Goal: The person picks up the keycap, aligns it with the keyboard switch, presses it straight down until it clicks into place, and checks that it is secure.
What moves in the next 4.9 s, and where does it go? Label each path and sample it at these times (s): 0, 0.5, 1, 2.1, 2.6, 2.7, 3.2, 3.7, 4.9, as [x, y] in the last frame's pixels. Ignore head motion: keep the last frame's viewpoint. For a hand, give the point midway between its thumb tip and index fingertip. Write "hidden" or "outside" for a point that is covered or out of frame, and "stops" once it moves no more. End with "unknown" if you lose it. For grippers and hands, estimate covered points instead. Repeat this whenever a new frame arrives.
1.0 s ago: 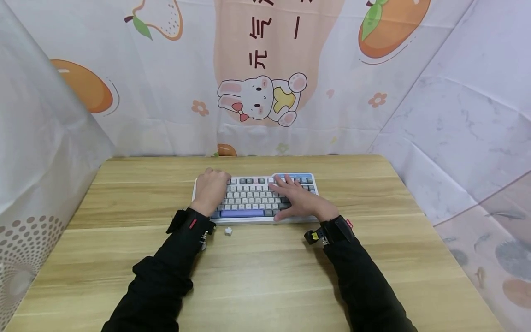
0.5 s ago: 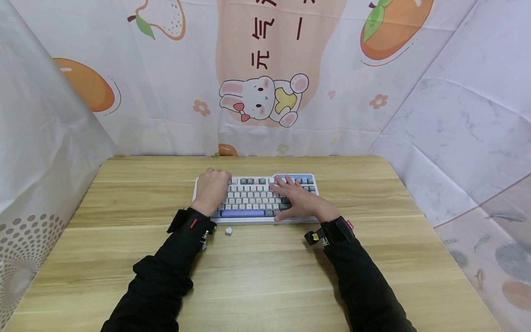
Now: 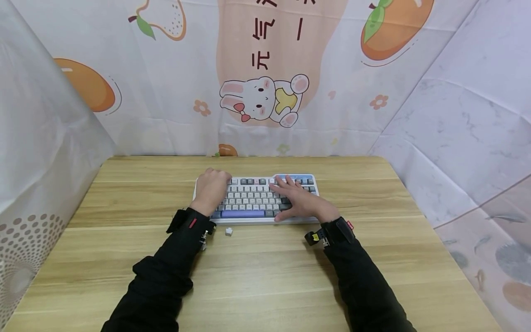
left hand: [231, 180] [232, 179] [231, 180] [237, 187] [234, 219] [232, 227] [233, 236] stops

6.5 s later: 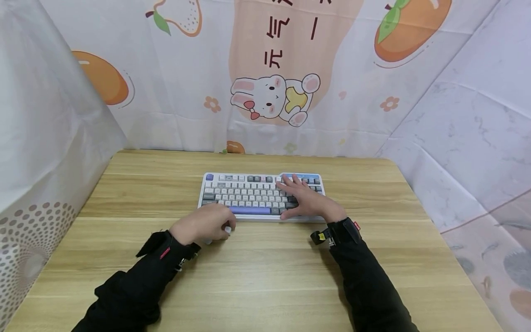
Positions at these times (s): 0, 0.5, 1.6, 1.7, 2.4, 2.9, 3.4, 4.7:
small white keycap: [228, 230] [225, 195] [228, 173] [229, 174] [229, 178] hidden hidden hidden
left hand: [234, 236] [233, 200] [234, 174] [234, 176] stops

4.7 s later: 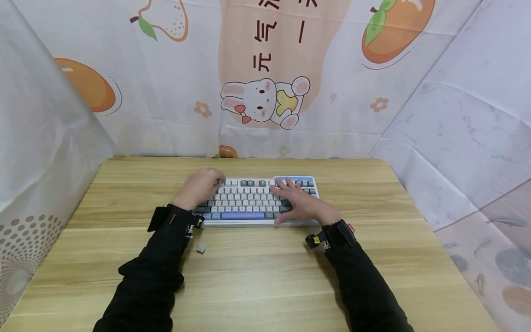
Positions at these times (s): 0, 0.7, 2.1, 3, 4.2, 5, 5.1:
small white keycap: [201, 249] [201, 249] [201, 249] hidden hidden [208, 237] [209, 237]
left hand: [226, 184] [225, 190] [213, 231] [208, 250] [214, 244] stops

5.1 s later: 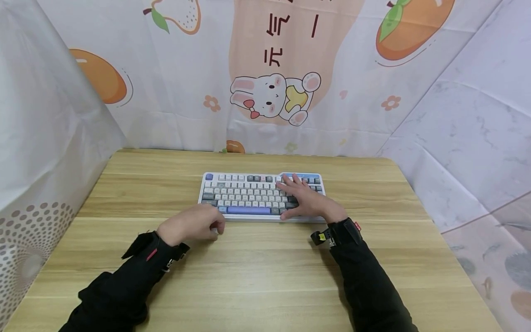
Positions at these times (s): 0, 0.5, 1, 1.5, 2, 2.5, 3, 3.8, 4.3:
small white keycap: [215, 231] [215, 233] [217, 231] [219, 223] [218, 181] [221, 175] [221, 182] stops
left hand: [221, 238] [220, 238] [220, 236] [224, 227] [226, 186] [229, 177] [229, 184] stops

